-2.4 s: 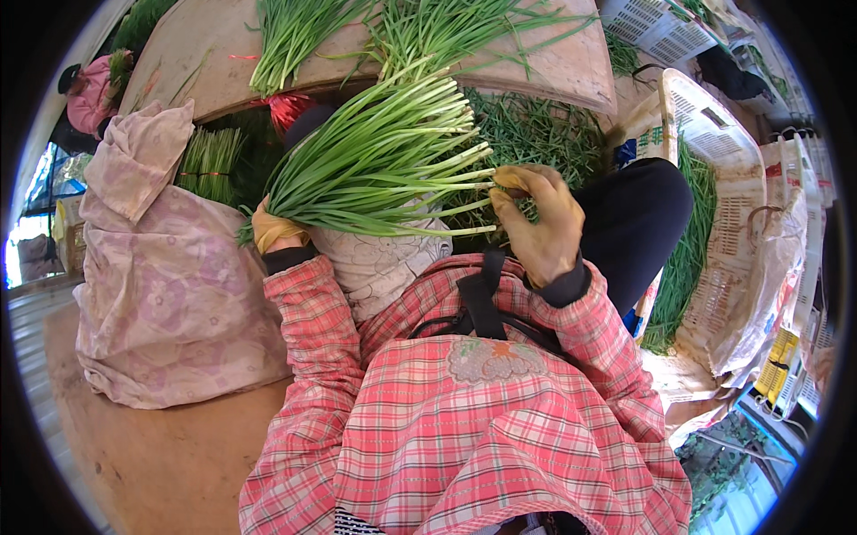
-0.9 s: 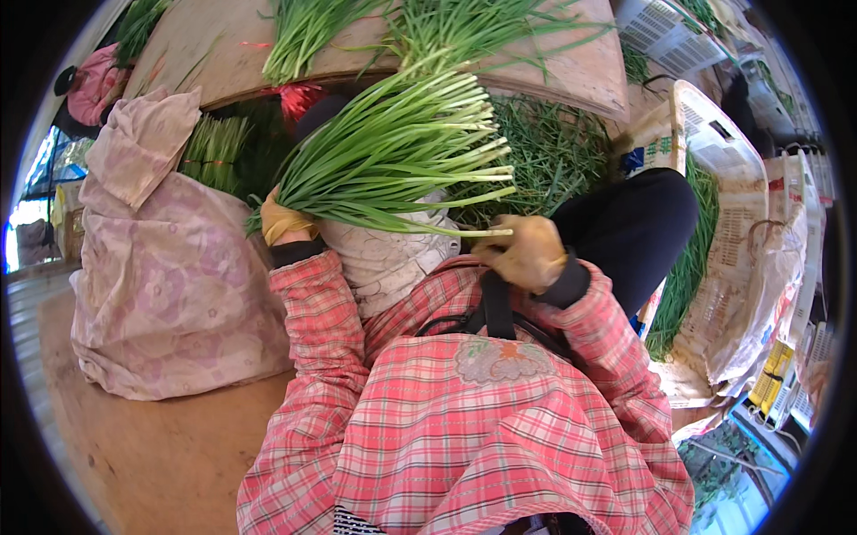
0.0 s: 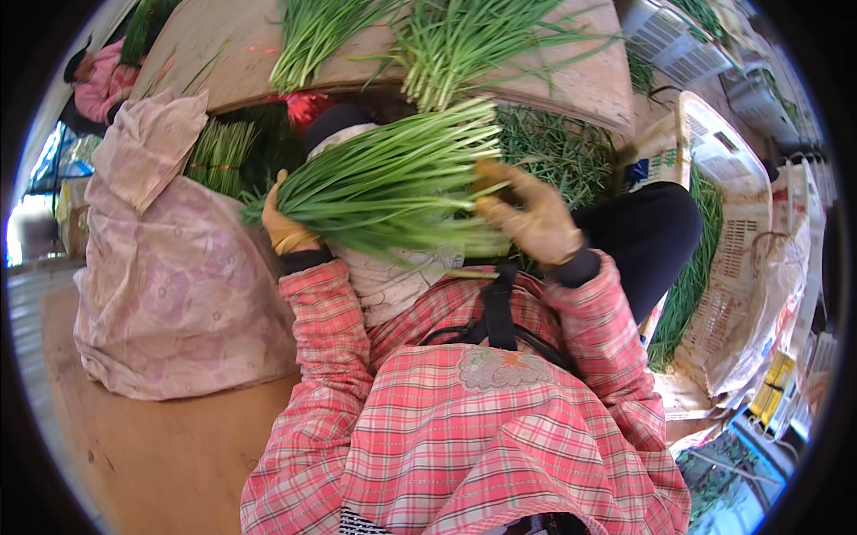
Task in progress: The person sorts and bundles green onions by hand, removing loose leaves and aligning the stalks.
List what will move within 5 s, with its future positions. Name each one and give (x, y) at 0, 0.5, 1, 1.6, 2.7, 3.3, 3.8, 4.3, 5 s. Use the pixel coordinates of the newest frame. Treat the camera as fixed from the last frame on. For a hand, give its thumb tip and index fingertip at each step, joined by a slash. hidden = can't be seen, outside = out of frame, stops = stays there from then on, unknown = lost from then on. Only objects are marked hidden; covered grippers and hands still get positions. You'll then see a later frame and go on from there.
bunch of green onions: (382, 185) (373, 183) (367, 197) (357, 240) (317, 250) (336, 241) (345, 239) (328, 252) (326, 235)
left hand: (279, 184)/(290, 172) (282, 193)/(294, 176) (282, 181)/(316, 176) (233, 208)/(240, 220) (157, 240)/(168, 241) (188, 208)/(196, 215) (190, 204)/(199, 209) (163, 223)/(175, 211) (169, 216)/(176, 211)
right hand: (495, 194)/(487, 178) (543, 201)/(541, 190) (505, 210)/(508, 188) (508, 222)/(510, 220) (495, 235)/(496, 195) (523, 224)/(520, 199) (534, 174)/(515, 170) (547, 217)/(547, 197) (550, 239)/(552, 230)

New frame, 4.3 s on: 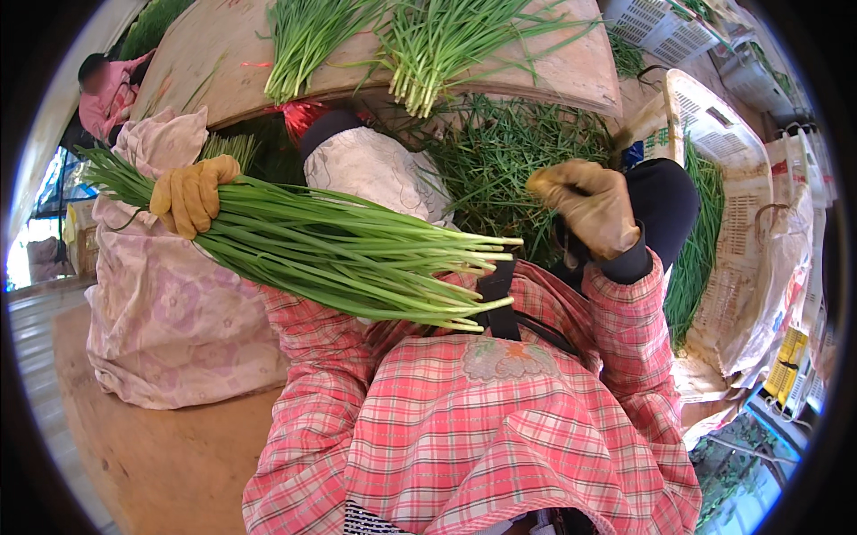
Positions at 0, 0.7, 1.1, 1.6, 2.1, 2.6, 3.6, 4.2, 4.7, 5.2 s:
bunch of green onions: (328, 251) (326, 236) (323, 231) (311, 277) (303, 306) (316, 301) (314, 289) (318, 230) (516, 151) (565, 132)
left hand: (169, 232)/(180, 221) (175, 225)/(181, 221) (169, 220)/(176, 219) (140, 274)/(151, 282) (120, 329)/(122, 342) (125, 327)/(125, 342) (120, 312)/(126, 322) (150, 173)/(173, 185) (604, 17)/(608, 13) (472, 120)/(535, 150)
right hand: (538, 201)/(537, 182) (544, 224)/(546, 216) (481, 249)/(470, 212) (491, 285)/(489, 265) (455, 247)/(453, 241) (466, 242)/(456, 211) (452, 251)/(438, 230) (516, 279)/(492, 145) (555, 164)/(501, 118) (621, 113)/(566, 71)

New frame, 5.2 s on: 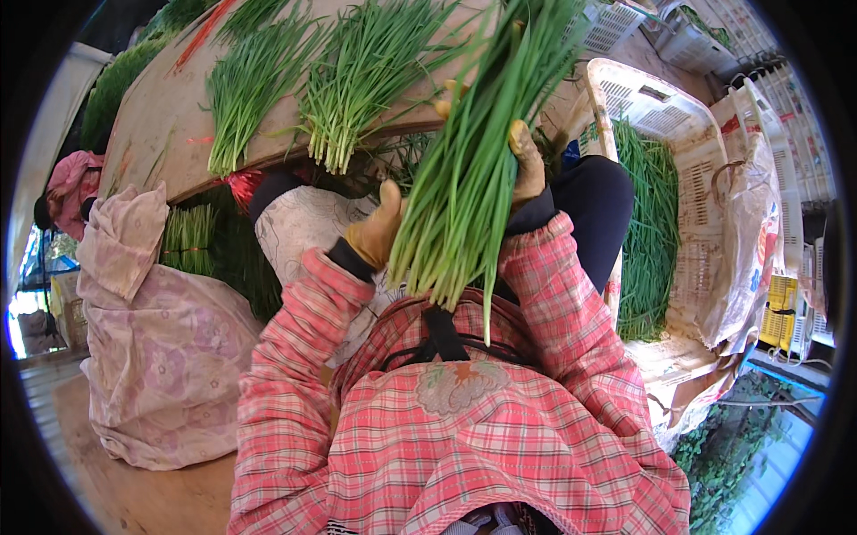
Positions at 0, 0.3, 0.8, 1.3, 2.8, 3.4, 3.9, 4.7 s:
bunch of green onions: (471, 160) (445, 141) (455, 150) (456, 141) (427, 146) (429, 160) (428, 174) (420, 217)
left hand: (381, 171)/(453, 182) (407, 187)/(452, 195) (439, 213)/(451, 210) (447, 259)/(459, 243) (397, 291)/(401, 255) (397, 299)/(399, 261) (380, 304)/(388, 274) (286, 269)/(310, 232)
right hand: (517, 130)/(462, 101) (470, 166)/(460, 161) (455, 205)/(461, 191) (439, 236)/(452, 214) (519, 189)/(513, 193) (544, 89)/(530, 74) (521, 111)/(515, 121) (526, 178)/(524, 146)

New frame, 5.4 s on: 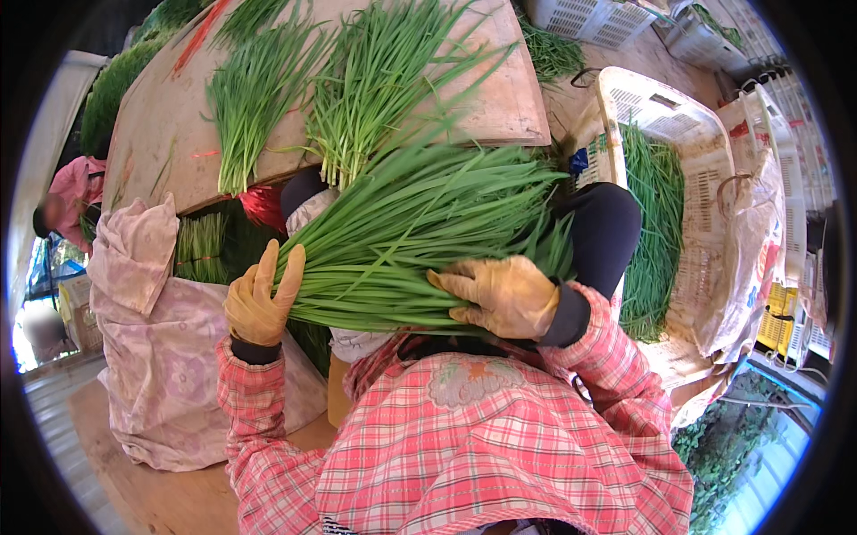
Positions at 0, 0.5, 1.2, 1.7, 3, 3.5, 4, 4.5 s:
bunch of green onions: (408, 243) (415, 259) (376, 288) (252, 30) (241, 114) stops
bunch of green onions with stray leaves: (371, 94) (371, 94) (371, 94) (371, 94) (371, 94) (375, 79) (447, 135) (425, 197)
left hand: (275, 273)/(301, 249) (282, 264)/(322, 247) (307, 265)/(349, 245) (199, 123)/(183, 90) (222, 134)/(202, 138) (383, 151)/(360, 135) (406, 209)/(406, 191) (405, 165)/(445, 149)
right hand: (464, 305)/(448, 262) (473, 211)/(476, 186) (452, 201)/(444, 203) (591, 149)/(588, 134) (512, 222)/(503, 222) (397, 143)/(401, 163) (460, 217)/(463, 214) (442, 293)/(441, 258)

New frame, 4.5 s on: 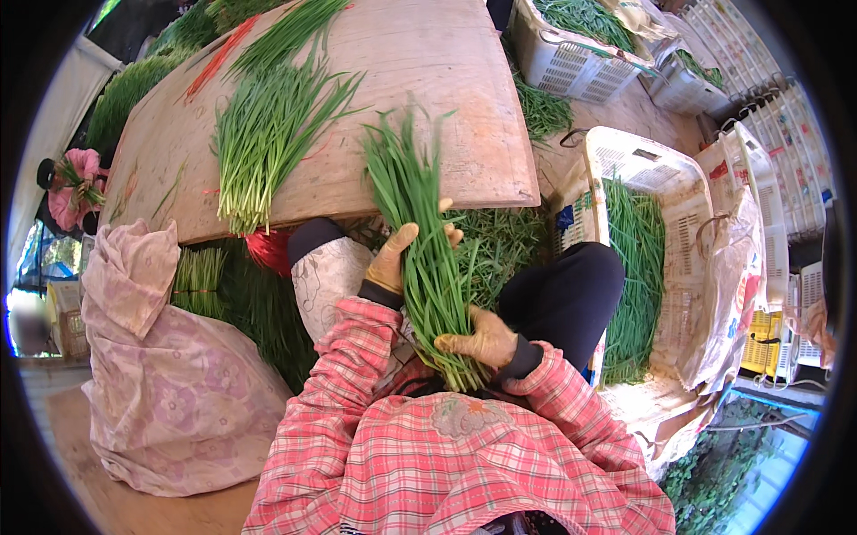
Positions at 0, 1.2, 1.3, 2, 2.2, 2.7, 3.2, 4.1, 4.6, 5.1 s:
bunch of green onions with stray leaves: (428, 254) (386, 130) (380, 132) (282, 289) (299, 332) (284, 318) (321, 288) (320, 281) (331, 272) (340, 267)
left hand: (410, 223)/(445, 209) (399, 66)/(419, 63) (376, 60)/(403, 64) (174, 256)/(188, 269) (203, 280)/(222, 302) (187, 301)/(198, 301) (229, 288)/(241, 272) (246, 294)/(254, 279) (256, 296)/(263, 279) (290, 292)/(279, 279)
right hand: (440, 342)/(438, 310) (430, 207)/(434, 167) (439, 213)/(444, 179) (497, 283)/(515, 261) (400, 362)/(400, 292) (481, 320)/(472, 310) (395, 300)/(409, 258) (471, 294)/(483, 265) (455, 307)/(441, 306) (406, 289)/(402, 286)

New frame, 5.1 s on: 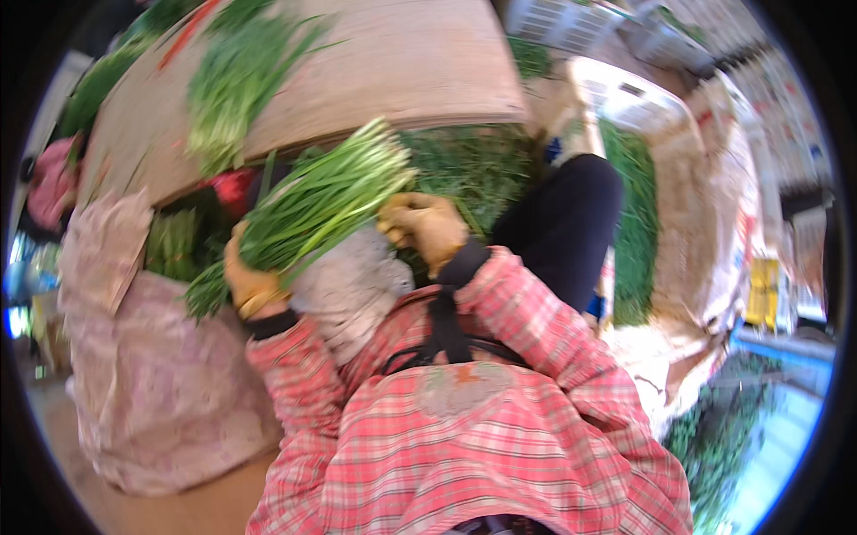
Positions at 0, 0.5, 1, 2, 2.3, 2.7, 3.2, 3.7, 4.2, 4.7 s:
bunch of green onions with stray leaves: (315, 207) (321, 207) (321, 216) (313, 222) (308, 227) (303, 239) (295, 239) (303, 239) (321, 219) (316, 195)
left hand: (262, 239)/(249, 225) (259, 244)/(250, 226) (233, 244)/(243, 224) (228, 253)/(235, 236) (233, 244)/(242, 228) (234, 247)/(243, 228) (253, 245)/(246, 228) (233, 241)/(246, 220) (264, 254)/(246, 234) (266, 243)/(234, 234)
right hand: (388, 211)/(384, 212) (404, 206)/(394, 209) (472, 189)/(484, 170) (496, 183)/(500, 180) (370, 230)/(363, 218) (372, 253)/(356, 224) (341, 242)/(330, 222) (355, 197)/(355, 209) (580, 119)/(569, 127) (386, 207)/(388, 188)

